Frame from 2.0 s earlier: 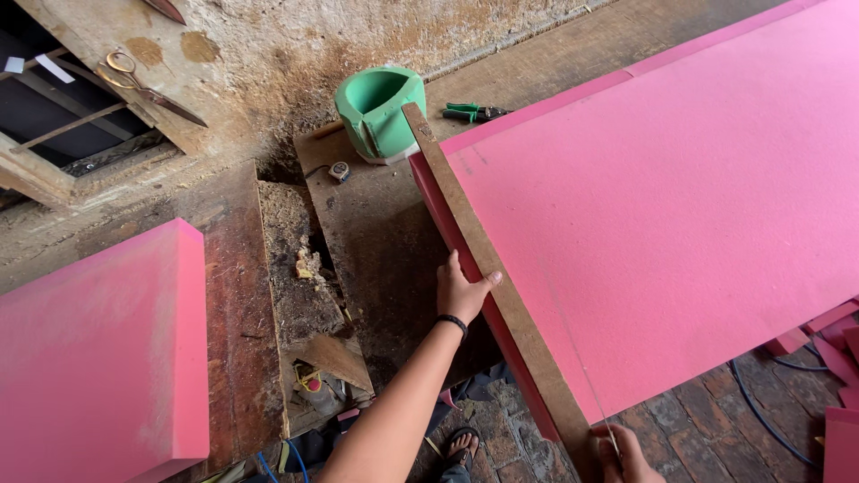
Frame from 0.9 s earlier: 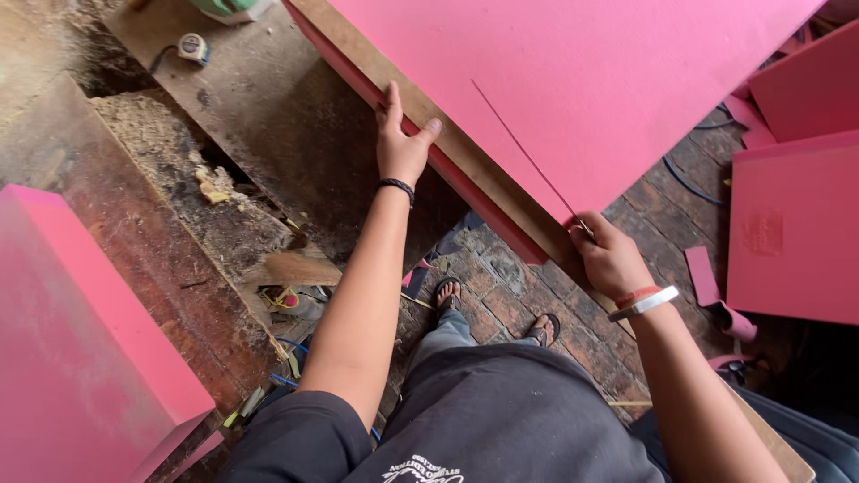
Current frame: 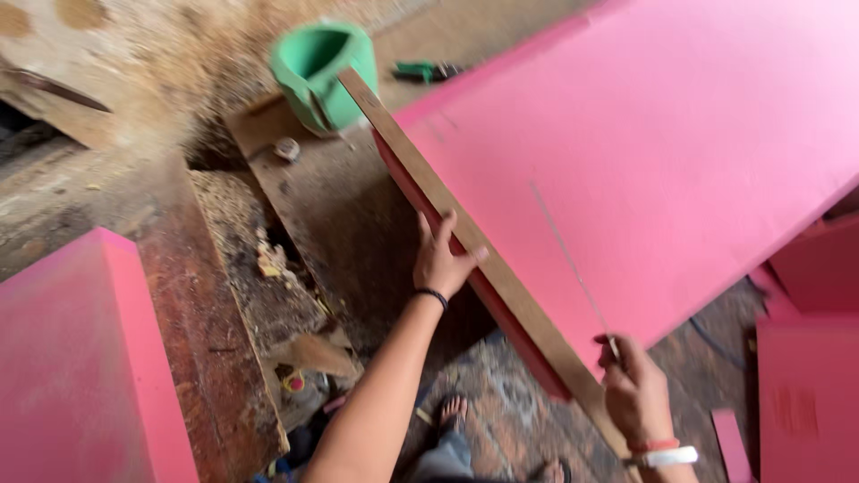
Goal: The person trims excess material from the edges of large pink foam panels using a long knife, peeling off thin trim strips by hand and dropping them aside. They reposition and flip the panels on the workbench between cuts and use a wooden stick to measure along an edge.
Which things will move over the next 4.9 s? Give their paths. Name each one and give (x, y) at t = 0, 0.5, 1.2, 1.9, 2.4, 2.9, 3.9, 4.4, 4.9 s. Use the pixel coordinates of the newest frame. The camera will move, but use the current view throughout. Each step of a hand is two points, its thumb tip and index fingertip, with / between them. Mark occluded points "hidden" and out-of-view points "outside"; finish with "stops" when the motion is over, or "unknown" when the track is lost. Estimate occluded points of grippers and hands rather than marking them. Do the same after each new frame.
long wooden stick: (507, 288) (493, 248) (506, 270) (453, 193) (453, 188) (456, 200) (531, 291) (554, 330) (546, 343)
long flat steel knife blade: (570, 262) (495, 215) (553, 352) hidden hidden hidden hidden hidden (625, 481)
left hand: (486, 252)/(449, 208) (485, 245)/(453, 208) (465, 227)/(452, 215) (472, 182)/(469, 186) (475, 184)/(469, 188) (475, 198)/(470, 191) (494, 261)/(479, 231) (495, 269)/(480, 234) (499, 278)/(479, 238)
right hand: (601, 353)/(594, 338) (526, 286)/(519, 286) (590, 387)/(581, 368) (443, 217)/(445, 204) (405, 199)/(409, 185) (453, 254)/(458, 239) (517, 334)/(501, 303) (569, 416)/(554, 374) outside

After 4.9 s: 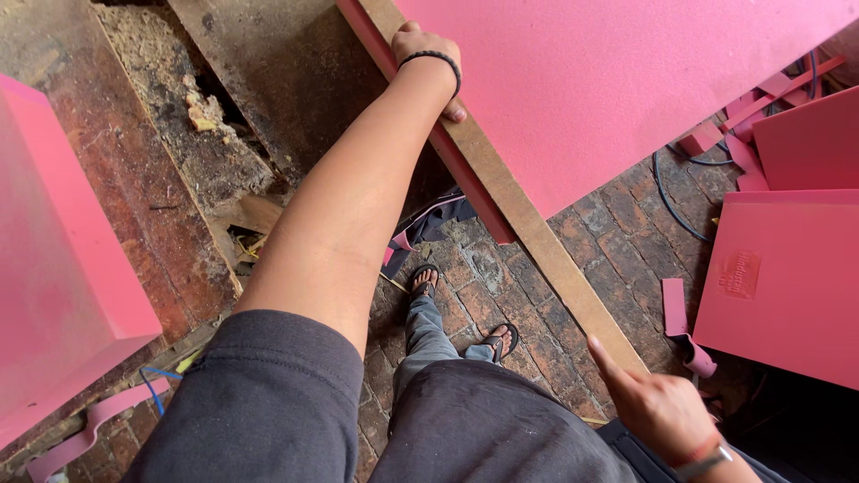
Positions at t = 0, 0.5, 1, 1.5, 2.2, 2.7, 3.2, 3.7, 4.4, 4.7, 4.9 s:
long wooden stick: (510, 201) (479, 170) (655, 10) outside outside stops
long flat steel knife blade: (561, 302) (664, 192) (827, 87) (611, 9) outside outside outside (416, 84) (476, 176) (489, 199) (510, 231)
left hand: (453, 113)/(433, 68) (432, 110)/(457, 72) (570, 22)/outside (477, 94)/(449, 56) outside outside outside outside (470, 92)/(438, 37) (483, 148)/(456, 57) (482, 145)/(454, 55)
right hand: (624, 390)/(596, 341) (600, 303)/(602, 301) (741, 167)/(723, 175) outside outside outside (386, 46)/(372, 5) (443, 137)/(434, 96) (508, 225)/(494, 188) (522, 253)/(511, 217) (555, 313)/(549, 275)

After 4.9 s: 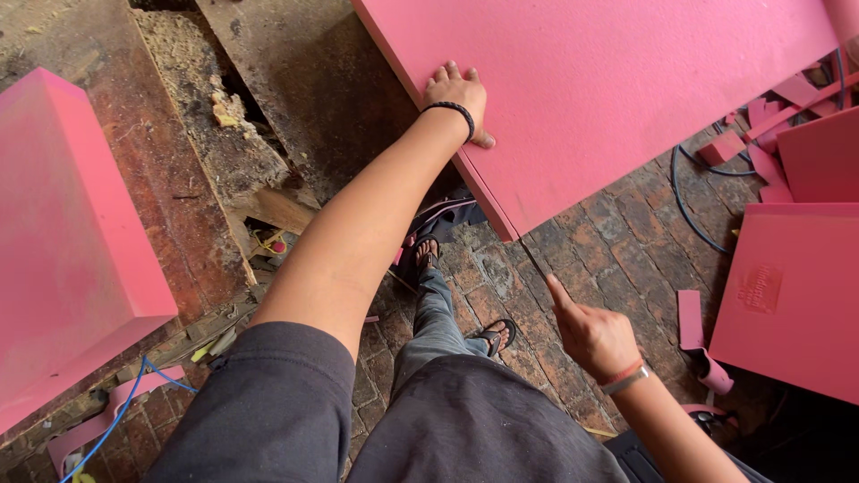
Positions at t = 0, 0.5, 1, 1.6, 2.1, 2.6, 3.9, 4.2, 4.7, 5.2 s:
large pink foam panel: (597, 87) (597, 87) (597, 87) (597, 87) (597, 87) (597, 87) (597, 87) (597, 87) (597, 87) (612, 11)
long flat steel knife blade: (514, 232) (562, 308) (478, 76) outside outside outside outside outside outside outside
left hand: (490, 150)/(466, 65) (488, 144)/(464, 69) (394, 71)/(380, 54) outside outside outside outside (321, 2)/(320, 2) (308, 20)/(304, 17) (469, 106)/(446, 99)
right hand: (555, 313)/(551, 276) (625, 418)/(620, 377) (542, 168)/(547, 148) outside outside outside outside outside outside (560, 38)/(556, 42)

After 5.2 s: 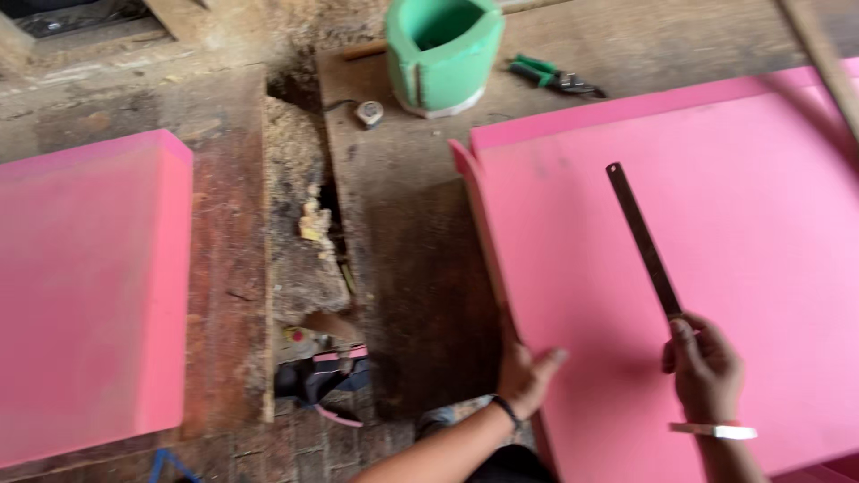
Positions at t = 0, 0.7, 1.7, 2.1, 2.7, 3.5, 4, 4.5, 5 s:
large pink foam panel: (711, 268) outside outside stops
long flat steel knife blade: (644, 241) (829, 371) (685, 402) (618, 459) (600, 470) outside outside outside outside
thin pink foam trim strip: (464, 164) (464, 164) (522, 385) (545, 387) (567, 394) (561, 383) (565, 391) stops
left hand: (562, 347)/(535, 312) outside (519, 426)/(489, 397) (520, 425)/(525, 414) (565, 392)/(545, 414) (572, 382)/(545, 392) (570, 384)/(543, 401) (569, 384)/(541, 397) (567, 383)/(539, 389)
right hand: (674, 322)/(666, 316) outside/(849, 472) outside outside/(676, 475) outside/(643, 475) (657, 476)/(631, 460) outside outside outside

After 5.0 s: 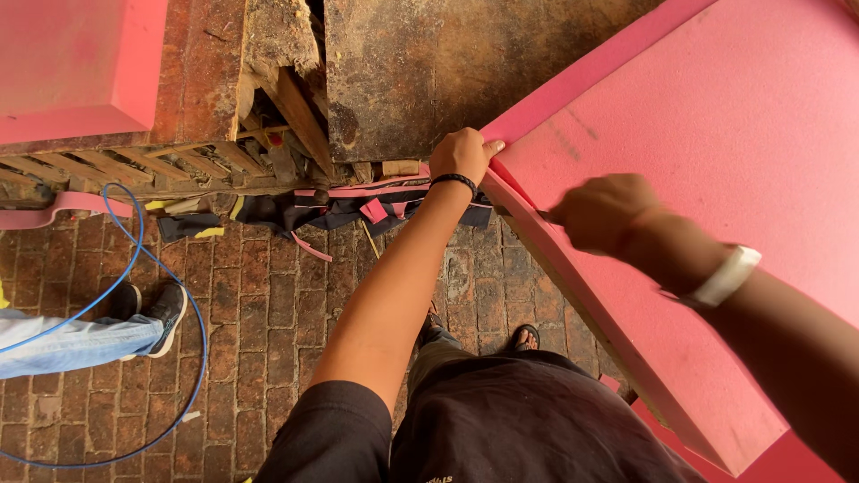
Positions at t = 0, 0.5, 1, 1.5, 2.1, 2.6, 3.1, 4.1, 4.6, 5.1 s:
long flat steel knife blade: (545, 215) (580, 240) (565, 246) (599, 266) (580, 272) (595, 279) (612, 287) (615, 302) (643, 323) (582, 315)
thin pink foam trim strip: (507, 199) (514, 209) (521, 217) (523, 221) (521, 226) (503, 190) (500, 188) (504, 194) (510, 197) (508, 187)
left hand: (503, 143)/(479, 155) (504, 144)/(480, 160) (501, 144)/(479, 160) (502, 146)/(479, 163) (501, 149)/(479, 162) (571, 219)/(520, 204) (583, 232)/(524, 203) (581, 232)/(527, 204) (582, 232)/(528, 207) (579, 223)/(523, 194)
right hand: (578, 218)/(561, 220) (618, 242)/(600, 244) (595, 242)/(573, 246) (623, 265)/(615, 275) (616, 275)/(590, 273) (610, 277)/(594, 270) (649, 298)/(619, 286) (655, 309)/(634, 309) (676, 327)/(666, 339) (636, 316)/(643, 323)

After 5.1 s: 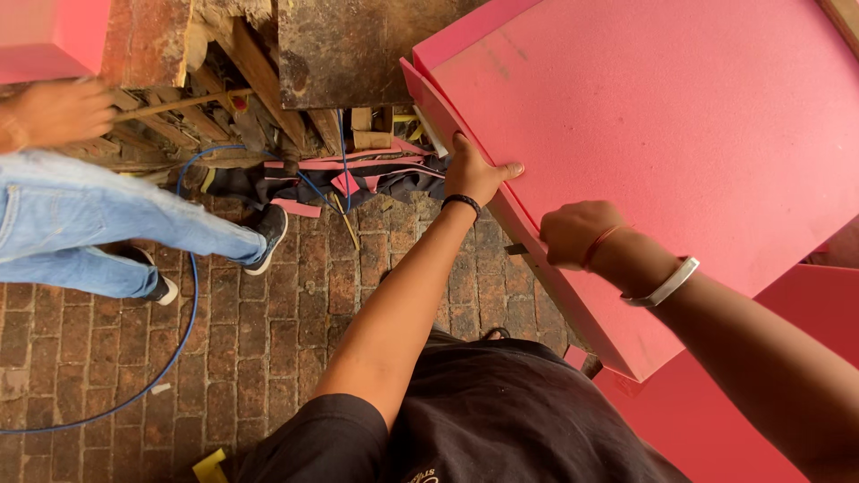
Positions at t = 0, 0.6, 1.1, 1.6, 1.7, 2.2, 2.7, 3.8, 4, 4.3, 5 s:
long flat steel knife blade: (518, 250) (529, 205) (553, 225) (535, 224) (552, 232) (559, 249) (554, 260) (531, 216) (535, 217) (545, 230) (549, 252)
thin pink foam trim strip: (454, 131) (460, 110) (462, 117) (463, 116) (464, 117) (464, 120) (468, 122) (472, 100) (473, 97) (471, 104) (475, 112)
left hand: (521, 166)/(470, 140) (536, 174)/(468, 121) (533, 172)/(464, 122) (533, 170)/(465, 118) (534, 169)/(465, 115) (531, 173)/(463, 119) (532, 173)/(464, 119) (543, 169)/(481, 108) (544, 169)/(484, 106) (540, 171)/(482, 110) (541, 176)/(483, 113)
right hand: (568, 247)/(576, 255) (550, 215)/(549, 213) (571, 227)/(567, 233) (567, 227)/(564, 241) (575, 233)/(569, 244) (581, 252)/(575, 259) (581, 264)/(578, 276) (555, 227)/(556, 237) (554, 224)/(552, 233) (571, 239)/(564, 246) (575, 258)/(572, 267)

